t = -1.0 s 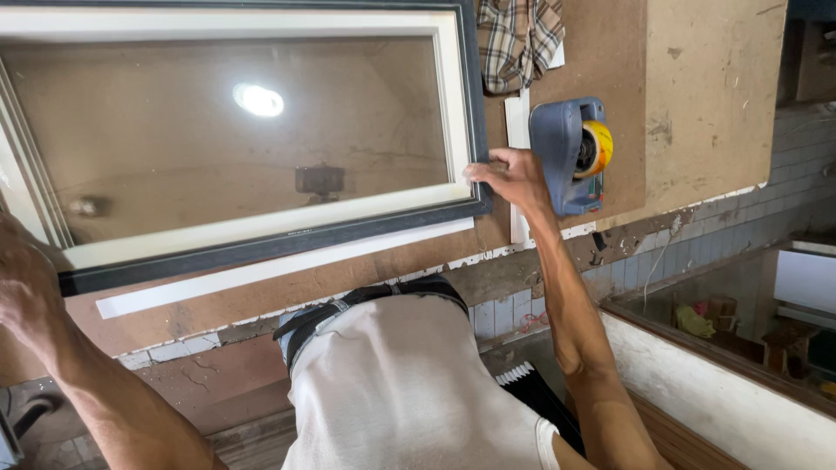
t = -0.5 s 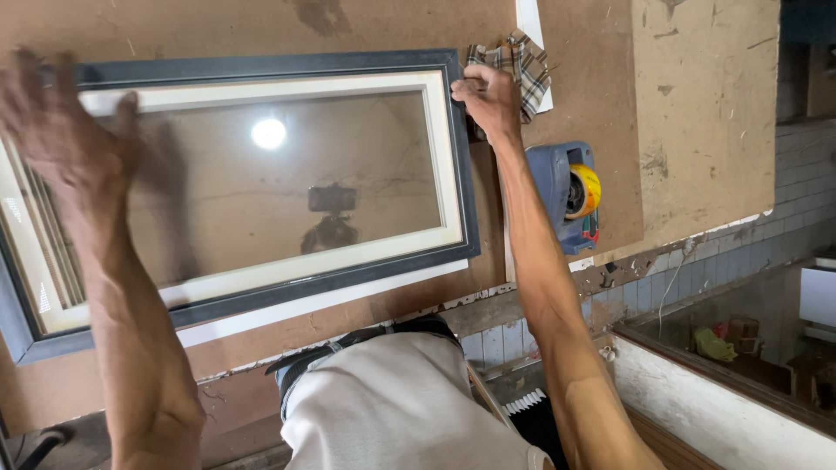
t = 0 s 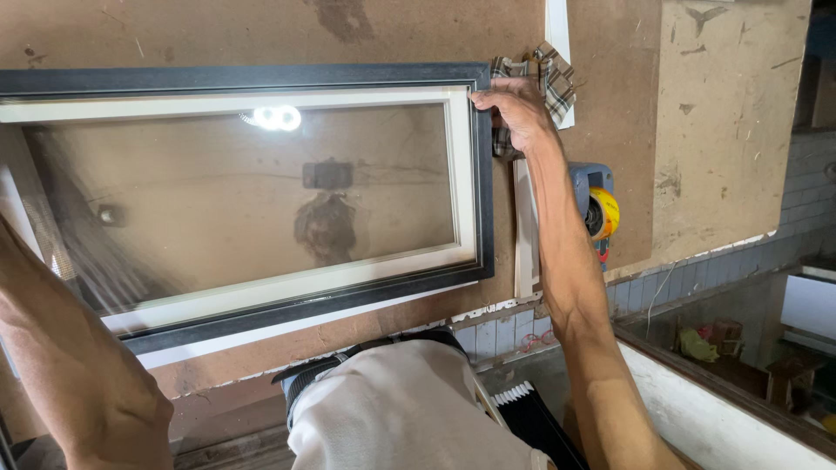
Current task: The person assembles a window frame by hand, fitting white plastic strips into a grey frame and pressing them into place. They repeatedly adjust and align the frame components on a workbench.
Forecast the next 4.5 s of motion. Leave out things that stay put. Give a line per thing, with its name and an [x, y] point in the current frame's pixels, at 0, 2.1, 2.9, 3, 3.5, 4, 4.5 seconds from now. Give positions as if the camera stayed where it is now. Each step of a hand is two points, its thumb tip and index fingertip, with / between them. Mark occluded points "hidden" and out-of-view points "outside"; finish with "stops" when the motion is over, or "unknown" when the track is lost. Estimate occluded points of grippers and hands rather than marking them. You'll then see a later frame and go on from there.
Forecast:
grey window frame with glass: [248, 202] [277, 244] [280, 222] [280, 222] [250, 200] [227, 182] [232, 240]
plaid cloth: [542, 89] [542, 89] [542, 89] [542, 89] [508, 113] [461, 188] [291, 138]
left hand: [114, 236]/[76, 221] [81, 371]/[88, 381] [42, 368]/[36, 373] [96, 388]/[72, 382] unknown
right hand: [478, 100]/[481, 91] [482, 287]/[513, 243] [489, 280]/[517, 244] [508, 270]/[535, 239] [521, 127]/[524, 92] [425, 261]/[441, 217] [224, 248]/[220, 161]

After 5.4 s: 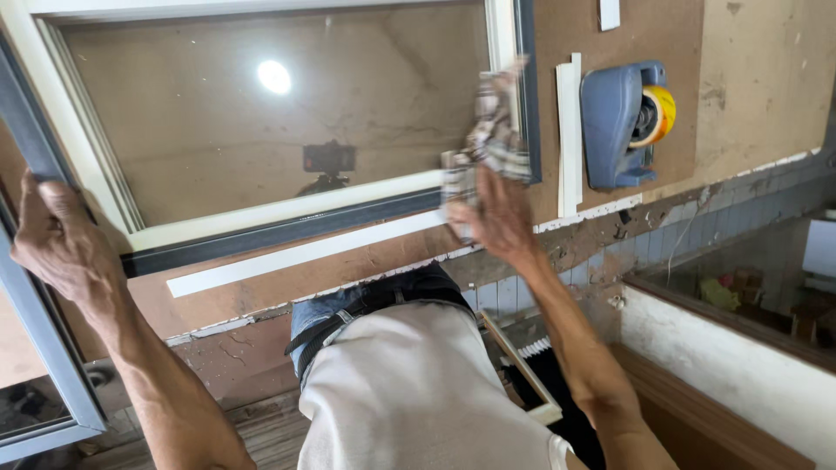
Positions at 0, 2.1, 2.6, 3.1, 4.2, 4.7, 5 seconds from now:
grey window frame with glass: [294, 104] [340, 134] [333, 152] stops
long white plastic strip: [327, 247] [327, 247] [327, 247] [368, 243] [349, 255] stops
left hand: [36, 192]/[66, 198] [178, 281]/[76, 254] [153, 306]/[81, 313] [271, 291]/[255, 277] [256, 294]/[254, 286] [259, 286]/[254, 278] [335, 274]/[330, 269]
right hand: [447, 205]/[470, 159] [519, 199]/[542, 164] [527, 207]/[543, 188] [520, 218]/[524, 202] [519, 219]/[524, 209] [519, 223]/[522, 216] [519, 226]/[521, 209]

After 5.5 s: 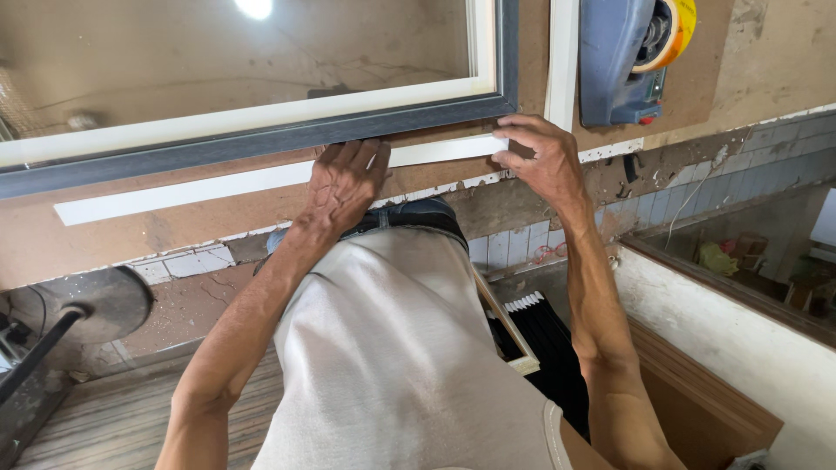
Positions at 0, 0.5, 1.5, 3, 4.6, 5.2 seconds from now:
long white plastic strip: [287, 175] [250, 132] outside hidden hidden hidden
long white plastic strip: hidden [250, 178] [250, 178] [235, 117] [225, 105] [225, 105]
short white plastic strip: [563, 59] [563, 59] [563, 59] [563, 59] [560, 42] [554, 33]
left hand: [389, 172]/[382, 146] [163, 158]/[149, 139] outside [101, 155]/[90, 144] [30, 144]/[22, 126] [286, 122]/[282, 112]
right hand: [497, 157]/[497, 135] [524, 80]/[523, 73] outside [499, 88]/[504, 75] [534, 118]/[560, 110] [542, 118]/[549, 113]

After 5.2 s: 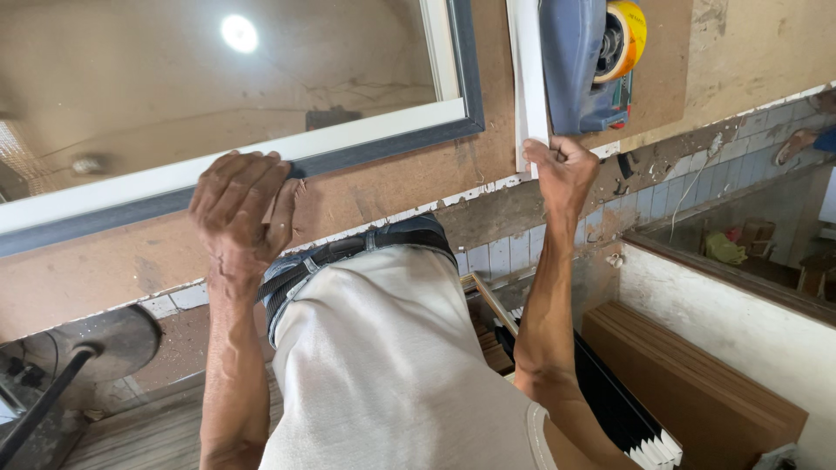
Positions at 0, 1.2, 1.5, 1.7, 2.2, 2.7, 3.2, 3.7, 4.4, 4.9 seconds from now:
short white plastic strip: [532, 72] outside outside outside outside [513, 17] stops
piece of clear tape: hidden hidden hidden hidden hidden hidden hidden [608, 137] [620, 93] outside
left hand: [288, 177]/[284, 168] outside [454, 1]/outside [459, 12]/outside outside [497, 36]/outside [455, 118]/[451, 85] [472, 122]/[468, 93] [537, 116]/[534, 84] outside
right hand: [532, 143]/[539, 139] [461, 60]/[465, 45] [472, 51]/[482, 42] [551, 57]/[558, 46] [657, 107]/[664, 100] [613, 103]/[604, 99] [631, 123]/[628, 119] [608, 146]/[606, 140] [659, 141]/[630, 110] outside

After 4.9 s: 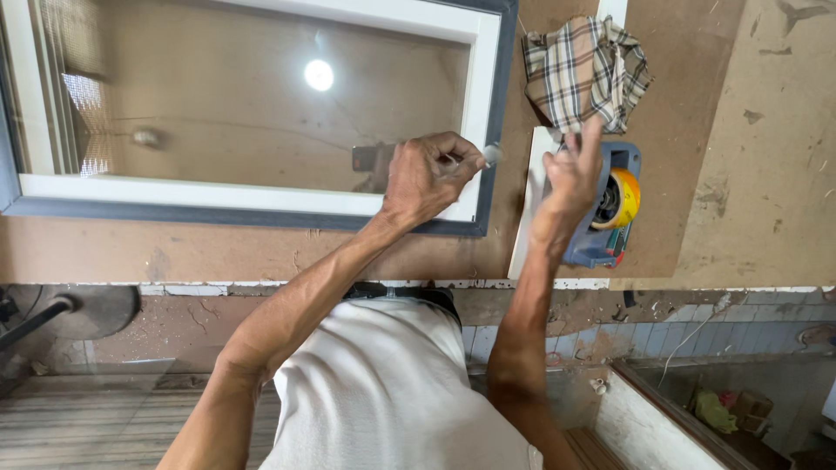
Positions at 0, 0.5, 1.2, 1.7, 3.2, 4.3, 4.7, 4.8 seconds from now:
short white plastic strip: [477, 111] [477, 111] [470, 114] [471, 119] [461, 157] stops
piece of clear tape: [491, 155] [483, 90] [474, 16] [479, 14] hidden hidden hidden hidden
piece of clear tape: hidden hidden hidden hidden hidden [595, 299] [488, 299] [481, 283]
left hand: [482, 163]/[478, 162] [455, 79]/[450, 28] [467, 80]/[467, 38] [466, 89]/[461, 17] [496, 164]/[497, 121] [512, 300]/[518, 276] [492, 289]/[497, 280] [480, 272]/[479, 264]
right hand: [553, 164]/[562, 128] [532, 57]/[532, 49] outside/[490, 1] outside/[484, 2] [610, 259]/[605, 250] [598, 336]/[594, 315] [503, 307]/[501, 269] [500, 301]/[509, 253]

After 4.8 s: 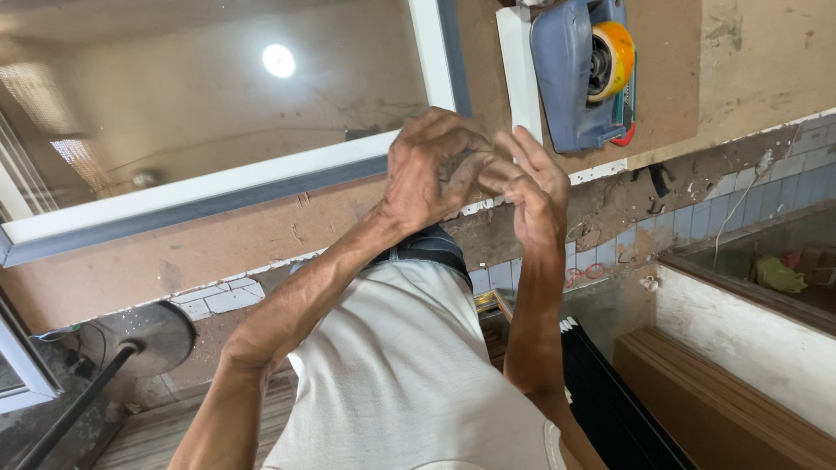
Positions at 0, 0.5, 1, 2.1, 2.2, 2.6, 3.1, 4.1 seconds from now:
short white plastic strip: [432, 55] [438, 48] [442, 71] [441, 63] [437, 56] [444, 50] [419, 39] [421, 33]
piece of clear tape: [489, 176] [459, 126] [448, 136] hidden hidden hidden hidden hidden
left hand: [482, 161]/[479, 152] [423, 122]/[438, 108] [409, 136]/[429, 110] [410, 128]/[432, 134] [418, 131]/[431, 133] [441, 127]/[437, 111] [446, 143]/[433, 113] [456, 155]/[436, 115]
right hand: [514, 192]/[512, 142] [468, 151]/[466, 136] [457, 159]/[452, 148] [463, 176]/[471, 160] [494, 186]/[502, 169] [641, 156]/[654, 137] [611, 111]/[607, 109] [602, 140]/[605, 131]

